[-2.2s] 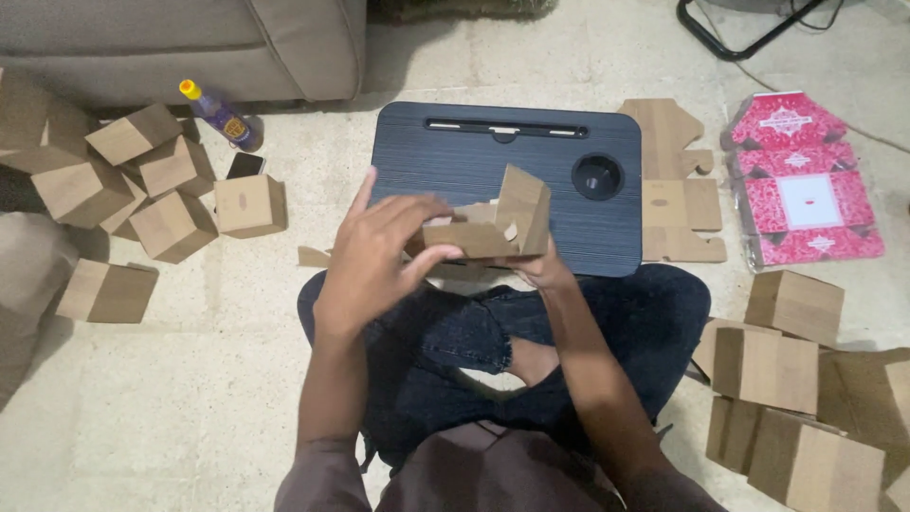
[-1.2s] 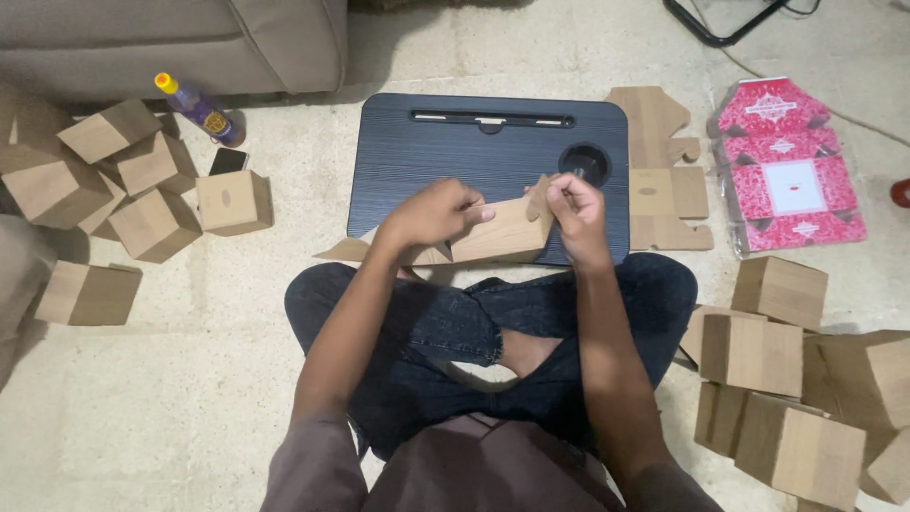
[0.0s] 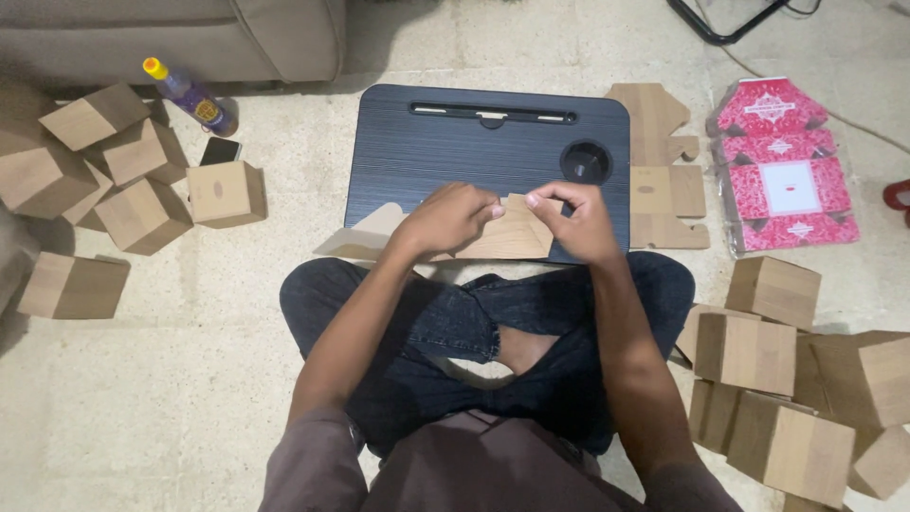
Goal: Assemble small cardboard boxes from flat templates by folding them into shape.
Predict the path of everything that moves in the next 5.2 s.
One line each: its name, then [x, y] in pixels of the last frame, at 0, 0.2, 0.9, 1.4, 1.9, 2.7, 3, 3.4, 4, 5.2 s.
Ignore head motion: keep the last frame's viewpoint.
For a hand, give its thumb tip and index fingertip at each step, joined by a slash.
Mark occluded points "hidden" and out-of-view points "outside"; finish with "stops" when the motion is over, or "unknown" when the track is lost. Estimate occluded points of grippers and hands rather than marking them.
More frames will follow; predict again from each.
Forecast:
wood-grain cardboard box: [489, 235] [489, 234] [494, 238] [494, 239] [493, 243] [487, 216] [485, 224] [480, 231] [488, 233] [499, 240]
left hand: [496, 204]/[494, 228] [498, 207]/[486, 226] [503, 209]/[488, 232] [503, 215]/[490, 238] [500, 217]/[496, 236] [423, 239]/[411, 213] [430, 222]/[425, 218] [445, 212]/[444, 205] [477, 206]/[476, 207] [494, 216]/[497, 219]
right hand: [525, 200]/[521, 203] [536, 196]/[532, 199] [527, 200]/[521, 198] [527, 197]/[525, 196] [513, 218]/[510, 212] [527, 206]/[530, 203] [505, 210]/[504, 205] [488, 221]/[486, 219] [499, 218]/[498, 218] [501, 222]/[497, 226]

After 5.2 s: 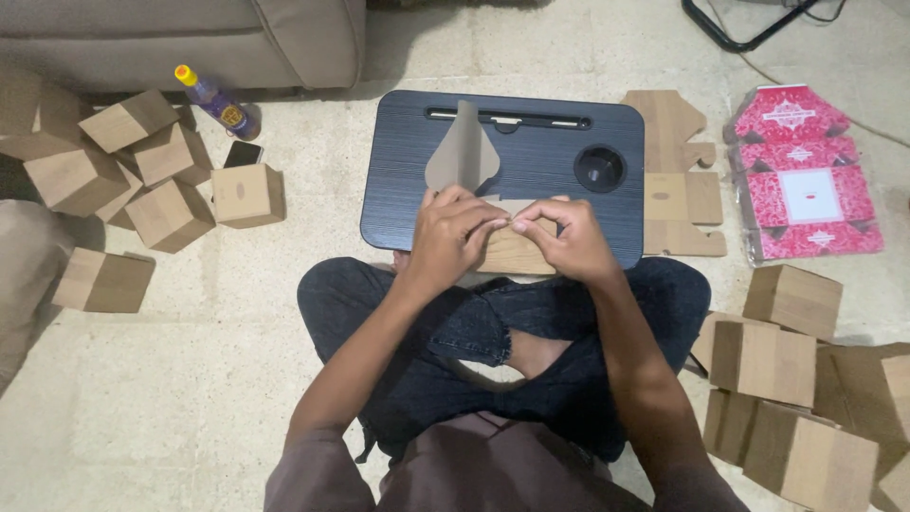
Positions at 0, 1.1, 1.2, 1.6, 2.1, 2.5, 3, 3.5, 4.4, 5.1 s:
wood-grain cardboard box: [509, 242] [515, 247] [516, 243] [525, 194] [452, 208] [482, 252] [498, 246] stops
left hand: [504, 218]/[507, 221] [505, 249]/[498, 234] [514, 260]/[499, 225] [526, 256]/[469, 177] [394, 261]/[397, 197] [429, 299]/[426, 229] [483, 240]/[470, 245] [479, 244]/[479, 259] [483, 241]/[471, 260] [483, 236]/[469, 255]
right hand: [511, 224]/[507, 227] [521, 221]/[514, 202] [521, 220]/[516, 197] [478, 212]/[471, 192] [590, 270]/[616, 188] [524, 271]/[521, 229] [521, 215]/[528, 214] [527, 205]/[536, 213] [513, 230]/[546, 234] [513, 221]/[515, 230]

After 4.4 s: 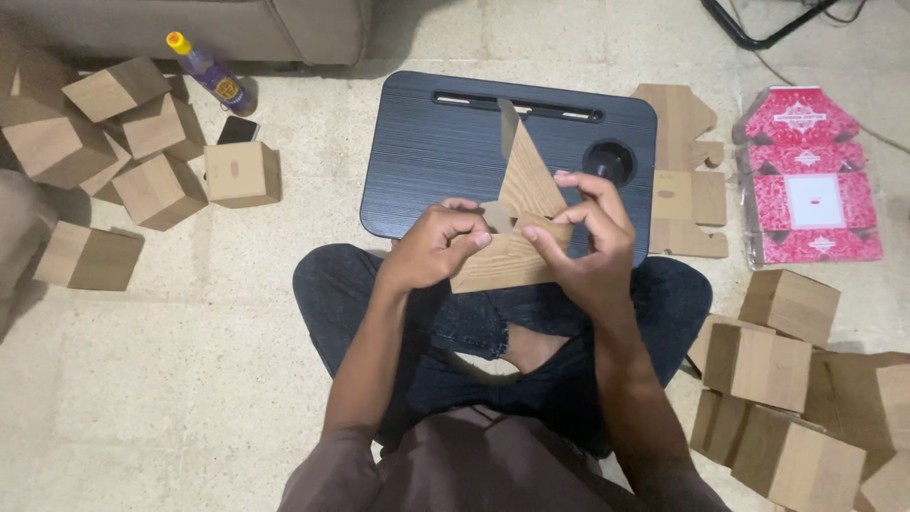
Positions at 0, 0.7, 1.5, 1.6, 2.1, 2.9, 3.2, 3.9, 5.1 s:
wood-grain cardboard box: [508, 249] [505, 246] [510, 236] [510, 236] [512, 235] [503, 223] [457, 187] [529, 335] [520, 351]
left hand: [491, 235]/[477, 254] [491, 230]/[476, 249] [490, 205]/[480, 233] [491, 206]/[479, 232] [494, 203]/[479, 227] [499, 209]/[478, 227] [498, 210]/[480, 221] [492, 229]/[481, 195] [496, 253]/[498, 259]
right hand: [527, 227]/[560, 232] [526, 217]/[527, 226] [534, 211]/[530, 220] [534, 212]/[530, 222] [538, 210]/[531, 221] [519, 226]/[507, 219] [540, 213]/[544, 216] [543, 234]/[549, 231] [521, 259]/[518, 260]

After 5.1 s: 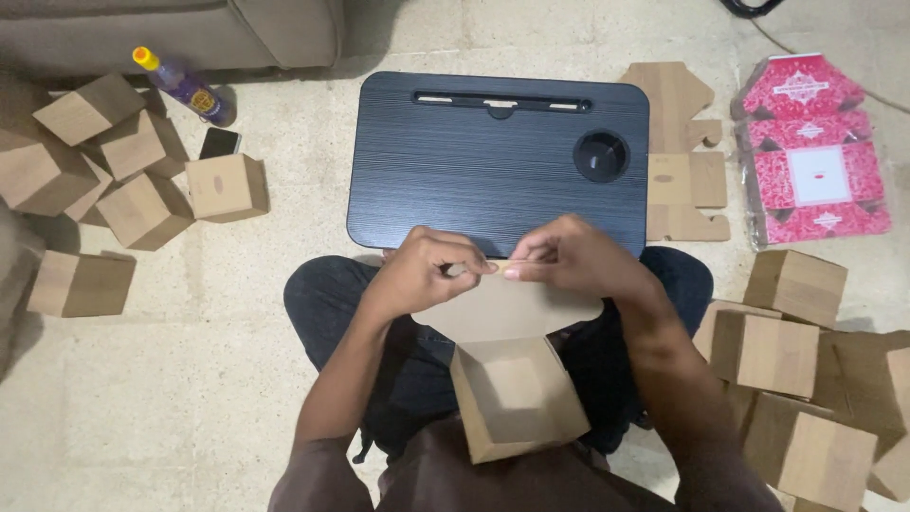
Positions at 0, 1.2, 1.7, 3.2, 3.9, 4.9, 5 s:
wood-grain cardboard box: [515, 373] [501, 240] [504, 189] [509, 190] [510, 184] [502, 181] [500, 181]
left hand: [484, 271]/[487, 279] [471, 179]/[486, 157] [461, 166]/[452, 132] [455, 205]/[458, 141] [462, 202]/[461, 142] [450, 182]/[455, 168] [446, 182]/[449, 167]
right hand: [510, 276]/[508, 277] [556, 165]/[548, 128] [565, 142]/[556, 172] [569, 173]/[557, 170] [571, 175]/[559, 162] [548, 186]/[551, 176] [547, 185]/[547, 178]

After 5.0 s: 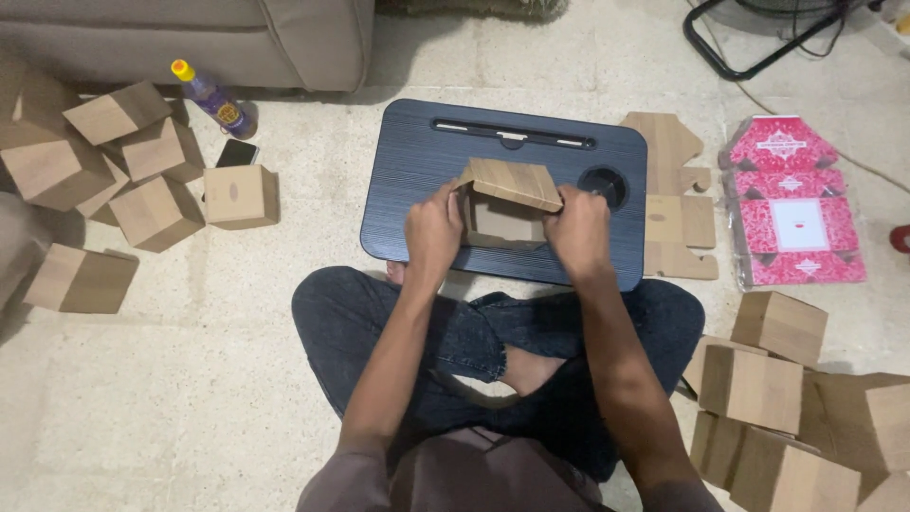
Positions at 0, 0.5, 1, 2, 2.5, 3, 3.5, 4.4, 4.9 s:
left hand: [458, 201]/[461, 187] [477, 197]/[473, 183] [458, 201]/[462, 190] [468, 207]/[461, 186] [475, 211]/[466, 200] [462, 216]/[465, 207] [466, 212]/[472, 206] [470, 214]/[472, 203] [474, 211]/[475, 192]
right hand: [551, 211]/[551, 204] [542, 214]/[546, 206] [538, 211]/[539, 202] [536, 224]/[548, 184] [468, 208]/[466, 200] [466, 206]/[465, 210] [484, 198]/[474, 200] [472, 204]/[483, 209] [525, 220]/[507, 145]

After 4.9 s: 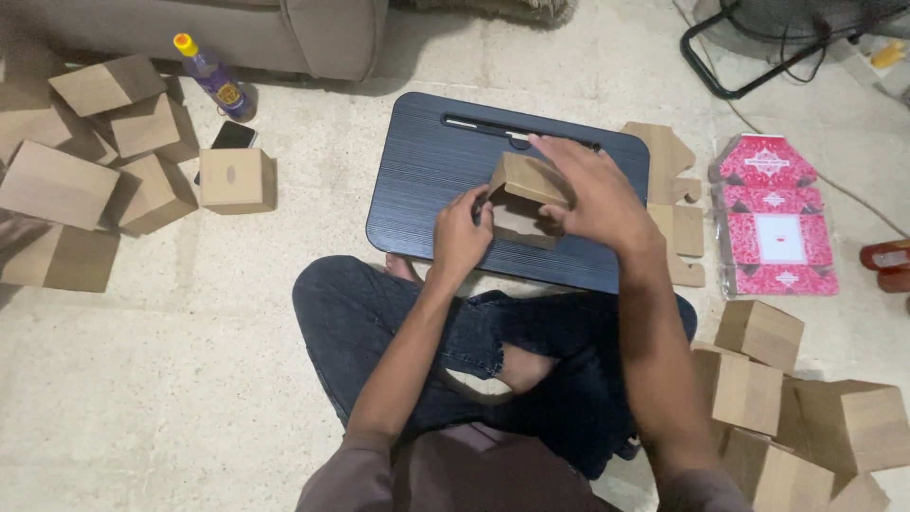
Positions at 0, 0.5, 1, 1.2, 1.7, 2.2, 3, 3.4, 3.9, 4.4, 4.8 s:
wood-grain cardboard box: [529, 198] [536, 201] [529, 193] [525, 191] [530, 190] [531, 190] [524, 185] [555, 276] [757, 392] [783, 386] [782, 395]
left hand: [488, 204]/[489, 185] [502, 213]/[505, 196] [489, 194]/[488, 173] [483, 205]/[487, 187] [508, 210]/[531, 196] [503, 229]/[521, 210] [507, 191]/[488, 156] [543, 292]/[515, 243] [711, 415]/[696, 349] [785, 413]/[750, 365] [693, 410]/[697, 401]
right hand: [543, 213]/[531, 138] [551, 209]/[562, 171] [558, 204]/[552, 164] [559, 206]/[551, 166] [540, 219]/[536, 193] [527, 243]/[534, 210] [550, 203]/[575, 174] [575, 309]/[615, 265] [790, 428]/[809, 417] [811, 409]/[829, 403] [726, 280]/[749, 263]

